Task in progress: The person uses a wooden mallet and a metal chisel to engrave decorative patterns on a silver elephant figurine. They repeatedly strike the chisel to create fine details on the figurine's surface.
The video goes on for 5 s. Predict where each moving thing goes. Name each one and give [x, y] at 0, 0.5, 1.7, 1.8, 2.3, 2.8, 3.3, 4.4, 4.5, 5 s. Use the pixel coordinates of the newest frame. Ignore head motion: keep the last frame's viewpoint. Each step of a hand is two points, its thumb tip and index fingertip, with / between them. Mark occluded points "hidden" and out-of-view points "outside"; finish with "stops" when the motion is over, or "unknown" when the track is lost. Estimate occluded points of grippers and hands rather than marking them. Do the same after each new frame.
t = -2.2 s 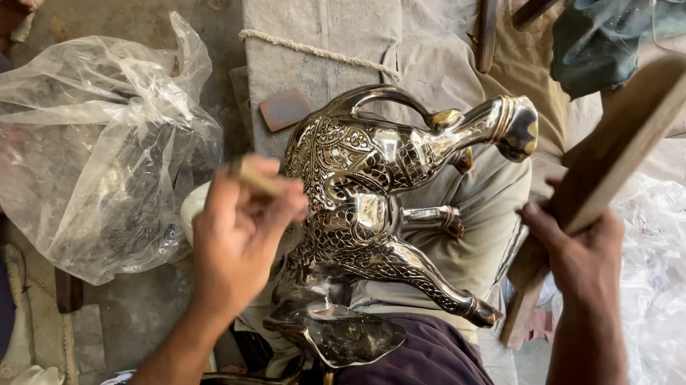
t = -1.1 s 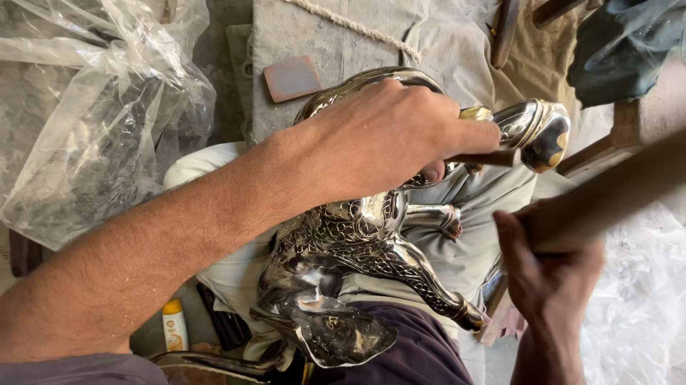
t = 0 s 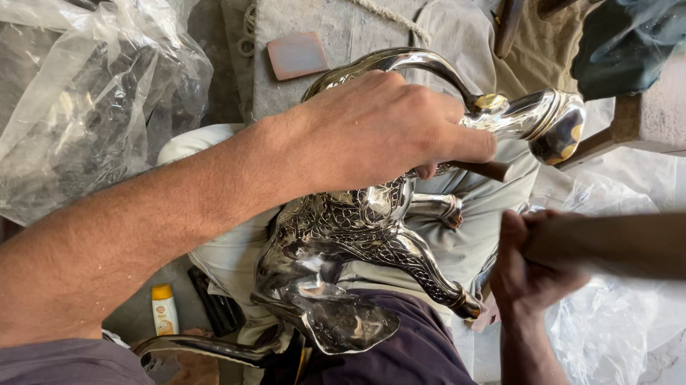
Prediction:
wooden mallet stick: [606, 244] [548, 183] [530, 193] [579, 207] [632, 161] [606, 79] [595, 55] [559, 124] [575, 87] [587, 120]
metal chisel: [472, 167] [458, 140] [471, 171] [454, 86] [412, 104] [420, 113] [417, 110] [418, 117] [420, 116] [418, 129]
left hand: [452, 144]/[466, 141] [445, 123]/[470, 121] [439, 141]/[458, 138] [437, 112]/[453, 93] [424, 137]/[419, 92] [427, 142]/[421, 99] [428, 140]/[420, 112] [429, 150]/[424, 110] [429, 150]/[423, 113] [432, 156]/[420, 125]
right hand: [506, 219]/[534, 218] [491, 226]/[525, 225] [480, 226]/[510, 229] [496, 229]/[517, 226] [558, 217]/[600, 183] [674, 134]/outside [631, 133]/[672, 46] [619, 153]/[631, 106] [612, 156]/[640, 97] [593, 187]/[622, 118]

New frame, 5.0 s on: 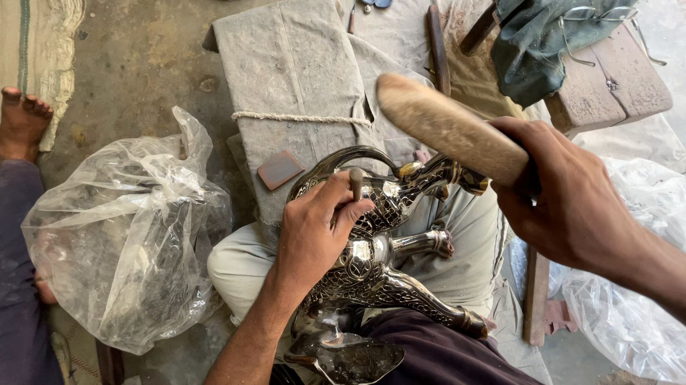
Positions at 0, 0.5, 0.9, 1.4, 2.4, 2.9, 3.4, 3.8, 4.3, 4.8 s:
wooden mallet stick: [472, 139] [556, 168] [508, 181] [512, 93] [430, 128] [415, 134] [444, 164] [498, 189] [466, 177] [499, 122]
metal chisel: [356, 187] [383, 189] [334, 179] [345, 187] [345, 180] [335, 192] [352, 199] [331, 181] [360, 199] [349, 194]
left hand: [373, 202]/[357, 184] [373, 201]/[380, 180] [351, 194]/[337, 174] [361, 201]/[347, 181] [360, 194]/[343, 174] [355, 198]/[337, 195] [361, 207]/[357, 185] [352, 195]/[339, 178] [364, 212]/[366, 181] [366, 206]/[352, 188]
right hand: [499, 184]/[493, 130] [510, 209]/[544, 178] [508, 227]/[520, 187] [498, 140]/[518, 93] [494, 129]/[486, 108] [475, 126]/[458, 100] [499, 157]/[492, 135] [498, 231]/[511, 191] [511, 186]/[511, 164] [539, 150]/[542, 96]

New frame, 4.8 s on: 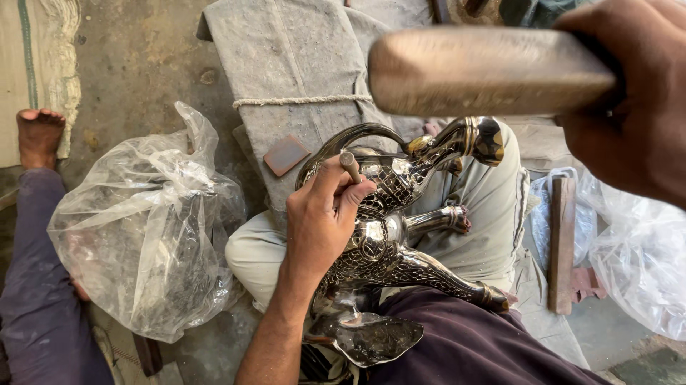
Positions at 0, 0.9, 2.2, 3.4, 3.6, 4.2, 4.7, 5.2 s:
wooden mallet stick: [509, 73] [454, 103] [473, 137] [528, 168] [476, 187] [444, 180] [460, 189] [539, 208]
metal chisel: [353, 171] [354, 168] [364, 183] [376, 187] [378, 189] [373, 190] [377, 189] [389, 198]
left hand: [371, 182]/[355, 164] [375, 181]/[357, 156] [379, 191]/[367, 174] [354, 199]/[376, 173] [352, 198]/[378, 171] [350, 195]/[382, 168] [349, 199]/[385, 174] [358, 199]/[382, 190]
right hand: [558, 100]/[557, 35] [508, 102]/[496, 87] [520, 133]/[518, 97] [465, 246]/[524, 194] [460, 238]/[522, 178] [463, 234]/[490, 179] [460, 239]/[506, 186] [470, 237]/[529, 203]

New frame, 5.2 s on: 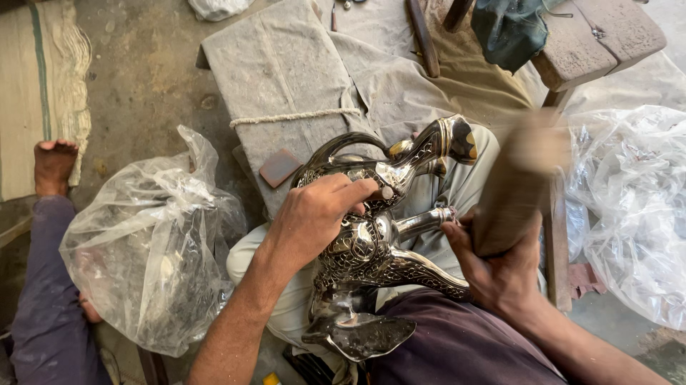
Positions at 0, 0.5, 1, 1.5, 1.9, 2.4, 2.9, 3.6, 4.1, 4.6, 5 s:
wooden mallet stick: [514, 190] [483, 189] [494, 180] [517, 187] [550, 176] [493, 196] [480, 198] [492, 200] [469, 219] [481, 205] [548, 176]
metal chisel: [379, 195] [336, 171] [390, 181] [396, 187] [398, 187] [399, 190] [401, 188] [402, 185] [409, 205] [405, 205] [301, 189]
left hand: [352, 198]/[372, 187] [351, 187]/[346, 168] [372, 190]/[391, 169] [378, 196]/[393, 180] [380, 197]/[395, 178] [382, 196]/[397, 177] [381, 196]/[398, 182] [379, 196]/[400, 178] [381, 201]/[399, 194] [369, 197]/[387, 194] [318, 195]/[305, 181]
right hand: [455, 224]/[505, 186] [473, 227]/[502, 212] [500, 208]/[515, 180] [491, 212]/[504, 189] [487, 215]/[498, 197] [495, 212]/[505, 190] [502, 216]/[512, 190] [492, 224]/[505, 201] [480, 225]/[487, 204] [501, 223]/[510, 199] [517, 213]/[549, 190]

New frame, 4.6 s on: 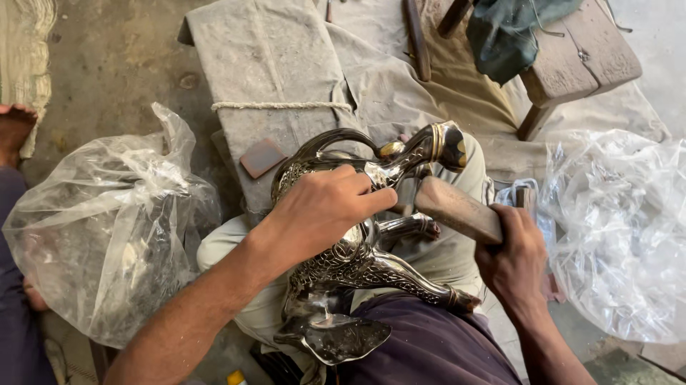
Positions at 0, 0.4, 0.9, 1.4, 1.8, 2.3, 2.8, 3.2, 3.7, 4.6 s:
wooden mallet stick: [465, 214] [529, 190] [487, 132] [396, 139] [402, 140] [458, 155] [486, 158] [482, 163] [466, 167] [511, 152]
metal chisel: [399, 209] [293, 186] [319, 196] [320, 193] [323, 190] [328, 189] [327, 191] [328, 192] [329, 185] [307, 193]
left hand: [363, 198]/[382, 196] [311, 193]/[298, 177] [339, 201]/[323, 185] [337, 198]/[326, 185] [343, 197]/[330, 177] [343, 196]/[332, 183] [343, 196]/[335, 180] [345, 196]/[337, 178] [343, 193]/[333, 175] [326, 193]/[317, 188]
right hand: [483, 232]/[493, 210] [498, 224]/[528, 203] [529, 154]/[534, 107] [451, 145]/[414, 78] [457, 157]/[420, 89] [490, 159]/[447, 112] [492, 159]/[439, 136] [494, 157]/[434, 138] [491, 169]/[455, 123] [494, 155]/[448, 121]

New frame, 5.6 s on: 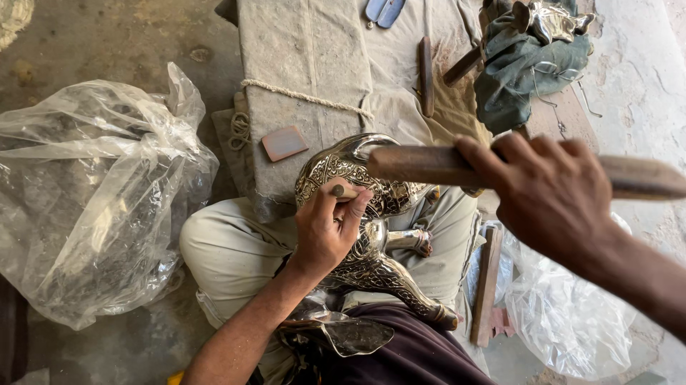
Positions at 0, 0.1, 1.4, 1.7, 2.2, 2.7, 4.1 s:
wooden mallet stick: [520, 171] [454, 123] [482, 163] [421, 167] [440, 171] [508, 179] [471, 216]
metal chisel: [344, 192] [342, 190] hidden hidden hidden hidden [384, 202]
left hand: [366, 196]/[356, 191] [364, 196]/[355, 191] [364, 198]/[351, 190] [358, 203]/[349, 193] [359, 201]/[349, 196] [357, 203]/[348, 192] [395, 216]/[398, 189]
right hand: [501, 176]/[469, 141] [485, 158]/[480, 102] [481, 159]/[443, 140] [462, 152]/[445, 107] [471, 163]/[448, 132] [474, 165]/[452, 139] [458, 238]/[480, 230]

